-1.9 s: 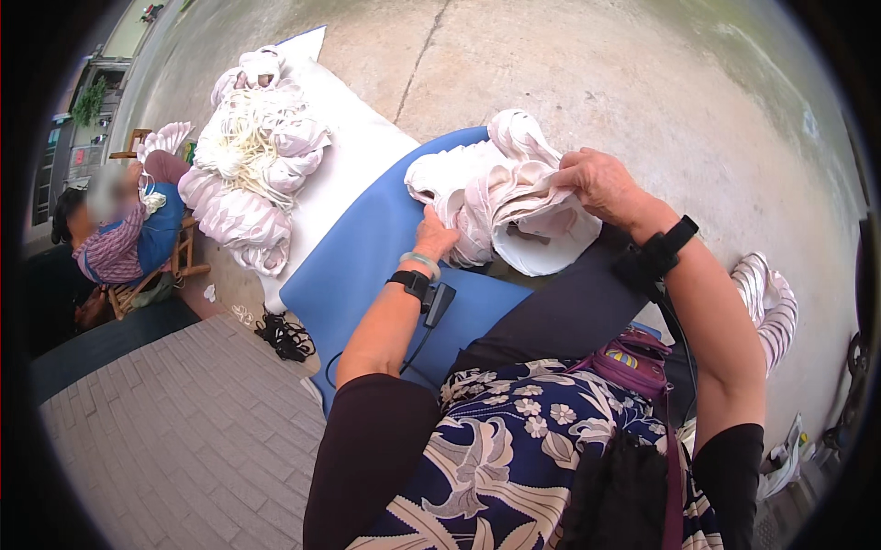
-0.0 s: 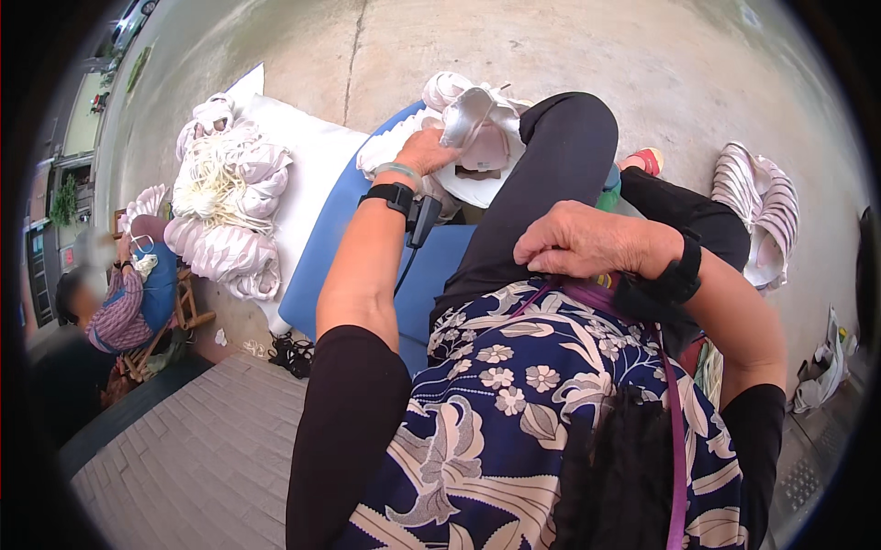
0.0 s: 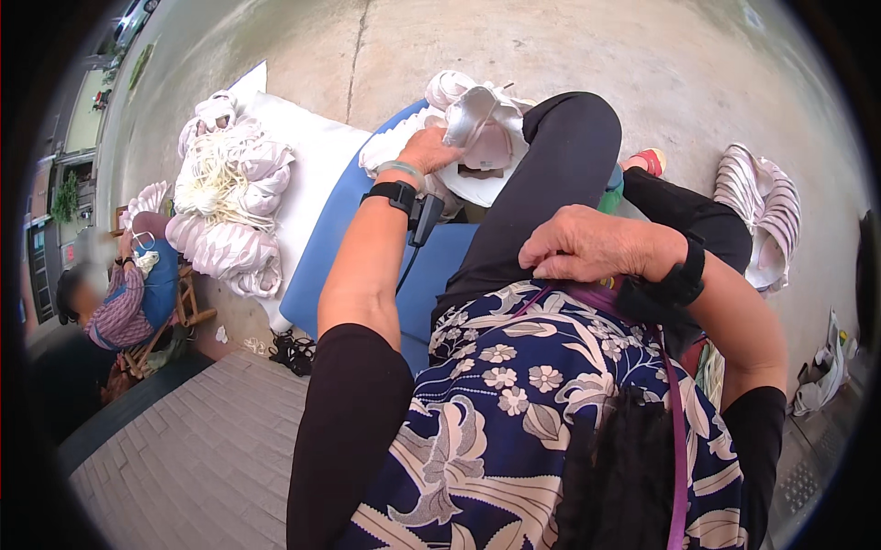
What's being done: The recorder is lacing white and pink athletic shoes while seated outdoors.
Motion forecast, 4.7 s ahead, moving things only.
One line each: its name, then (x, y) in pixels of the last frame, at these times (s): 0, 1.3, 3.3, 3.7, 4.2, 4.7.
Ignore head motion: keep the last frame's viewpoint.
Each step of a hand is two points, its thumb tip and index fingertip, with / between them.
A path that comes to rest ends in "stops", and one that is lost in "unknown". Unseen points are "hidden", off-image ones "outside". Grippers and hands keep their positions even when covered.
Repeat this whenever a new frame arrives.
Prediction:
right hand: (540, 270)/(532, 264) (552, 285)/(567, 277) (455, 320)/(470, 306) (478, 337)/(498, 320) (564, 250)/(540, 249) (647, 252)/(633, 259)

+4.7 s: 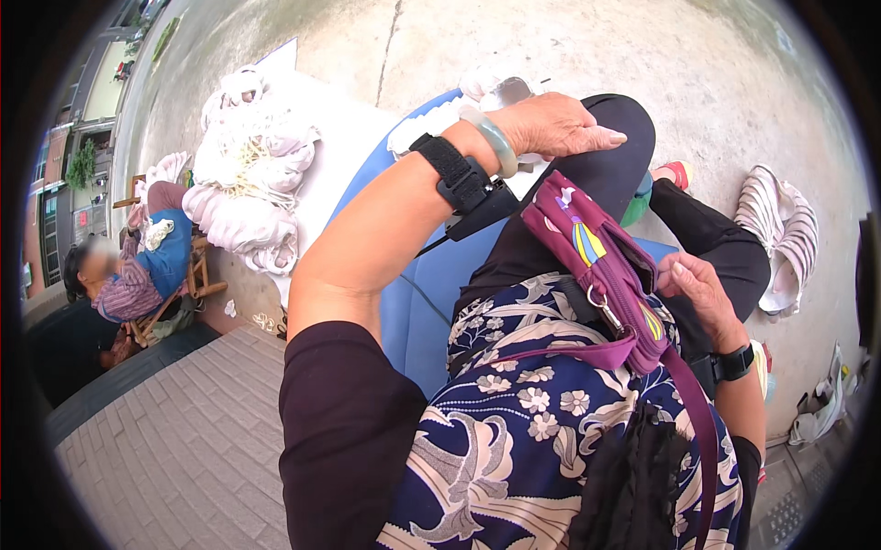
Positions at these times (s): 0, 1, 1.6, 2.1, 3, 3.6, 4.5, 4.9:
left hand: (623, 143)/(570, 155) (562, 248)/(534, 231) (469, 322)/(448, 317) (448, 338)/(448, 345) (445, 350)/(447, 343) (349, 320)/(343, 314) (434, 415)/(426, 407) (358, 450)/(347, 445)
right hand: (676, 263)/(661, 269) (660, 297)/(632, 259) (636, 470)/(596, 477) (747, 542)/(742, 538) (759, 519)/(736, 490) (774, 503)/(749, 450) (807, 465)/(774, 410) (806, 459)/(771, 409)

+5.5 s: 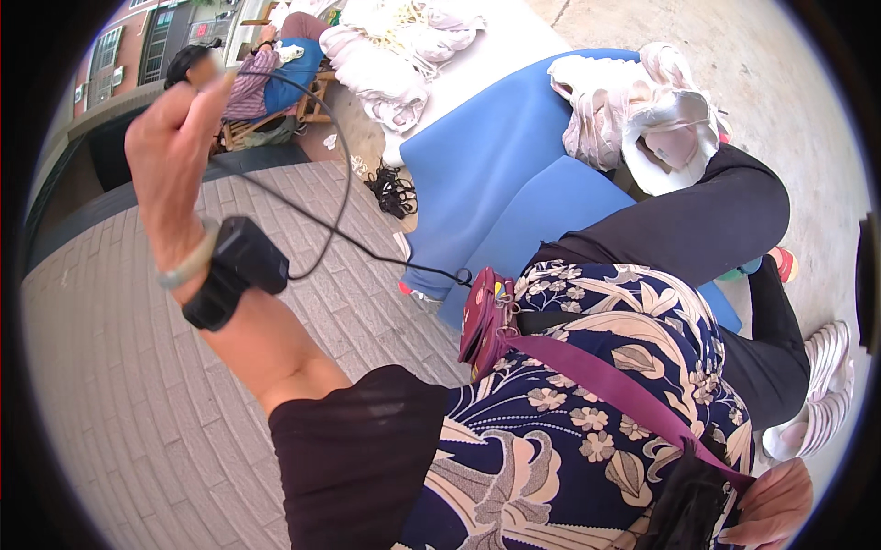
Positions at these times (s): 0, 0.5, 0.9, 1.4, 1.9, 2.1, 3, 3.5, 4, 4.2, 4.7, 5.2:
white and pink shoe upper: (670, 139) (670, 139) (670, 139) (670, 139) (668, 134) (670, 134) (635, 116) (637, 90) (710, 86) (716, 97) (734, 87) (682, 53)
bundle of nested shoe uppers: (602, 103) (602, 103) (602, 103) (602, 103) (602, 103) (602, 103) (602, 103) (602, 103) (602, 103) (602, 103) (633, 76) (615, 100)
left hand: (237, 87)/(209, 127) (449, 6)/(387, 23) (506, 73)/(464, 61) (270, 176)/(249, 177) (635, 122)/(623, 91) (666, 123)/(659, 95) (606, 116)/(612, 108) (599, 87)/(587, 60) (705, 57)/(700, 55) (695, 65)/(698, 80) (653, 99)/(640, 87) (626, 102)/(616, 105)
right hand: outside/(726, 529) outside/(737, 547) outside outside outside/(671, 541) (758, 357)/(751, 330) (659, 78)/(651, 75) (706, 97)/(696, 86) (677, 136)/(680, 137) (702, 137)/(696, 130) (729, 114)/(722, 107) (663, 108)/(671, 111)

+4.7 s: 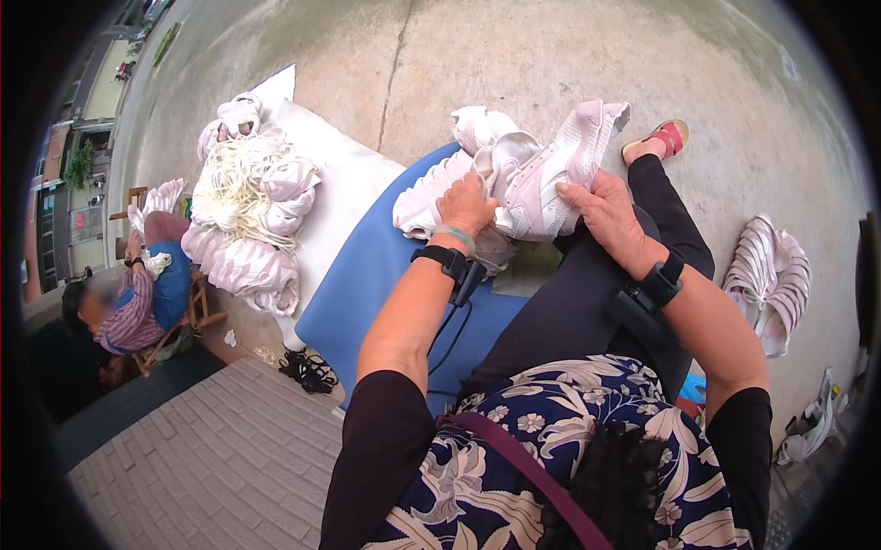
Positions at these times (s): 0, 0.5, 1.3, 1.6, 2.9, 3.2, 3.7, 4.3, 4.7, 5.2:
white and pink shoe upper: (557, 176) (496, 162) (551, 207) (578, 179) (664, 292) (654, 274) (649, 261) (637, 262) (656, 266) (649, 260)
bundle of nested shoe uppers: (461, 186) (455, 218) (455, 216) (491, 211) (505, 195) stops
left hand: (488, 194)/(472, 188) (466, 214)/(458, 219) (442, 220)/(436, 219) (456, 204)/(460, 184) (572, 308)/(551, 306) (592, 279)/(573, 277) (604, 240)/(595, 240) (633, 186)/(624, 166) (625, 144)/(603, 164) (596, 259)/(578, 247)
right hand: (561, 187)/(552, 181) (499, 211)/(508, 207) (524, 179)/(531, 184) (560, 155)/(544, 151) (679, 243)/(666, 240) (663, 247)/(656, 251) (670, 250)/(657, 242) (645, 247)/(633, 239) (668, 279)/(652, 261) (671, 274)/(658, 254)

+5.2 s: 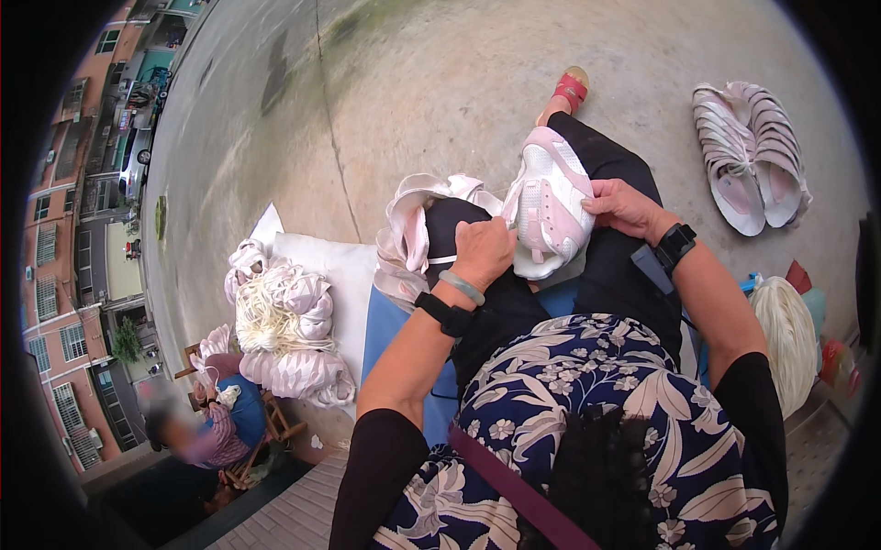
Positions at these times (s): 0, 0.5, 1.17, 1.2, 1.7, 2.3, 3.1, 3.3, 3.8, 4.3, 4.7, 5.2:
white shoelace: hidden hidden hidden hidden hidden hidden hidden hidden hidden hidden (766, 303) (754, 274)
left hand: (517, 236)/(498, 235) (515, 245)/(504, 251) (538, 245)/(529, 253) (538, 245)/(530, 255) (536, 245)/(525, 249) (528, 237)/(522, 248) (509, 225)/(512, 226) (495, 207)/(498, 206) (504, 211)/(505, 212) (506, 218)/(506, 221) (506, 219)/(507, 224) (540, 220)/(545, 209)
right hand: (584, 203)/(567, 195) (567, 273)/(584, 223) (580, 244)/(588, 235) (578, 245)/(587, 235) (573, 240)/(584, 228) (572, 239)/(573, 235) (718, 276)/(715, 270) (764, 321)/(763, 319) (775, 308)/(774, 308) (766, 305)/(766, 304) (764, 307)/(767, 307) (711, 238)/(713, 234)

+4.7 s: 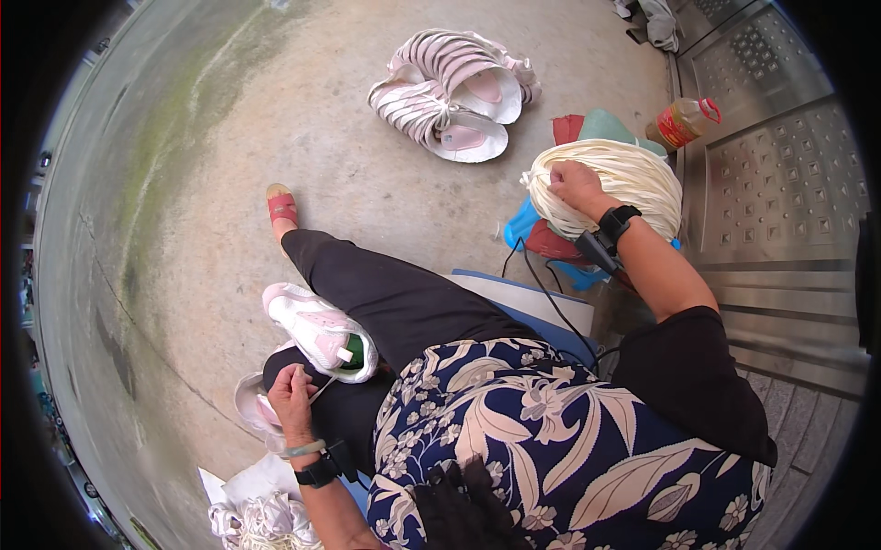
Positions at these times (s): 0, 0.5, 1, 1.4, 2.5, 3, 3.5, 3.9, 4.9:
white shoelace: (553, 183) (504, 188) (485, 245) (366, 265) (388, 210) (416, 244) (415, 240) (347, 271) (346, 264)
left hand: (297, 367)/(304, 367) (297, 358)/(297, 345) (278, 382)/(314, 364) (314, 397)/(315, 396) (297, 387)/(303, 390) (315, 354)/(323, 361) (309, 361)/(318, 369) (326, 354)/(330, 358) (304, 329)/(298, 334)
right hand: (554, 188)/(557, 185) (437, 213)/(437, 208) (296, 356)/(292, 354) (377, 226)/(364, 226) (435, 137)/(432, 132) (318, 350)/(317, 337) (326, 289)/(333, 283) (326, 352)/(327, 346) (310, 306)/(312, 305)

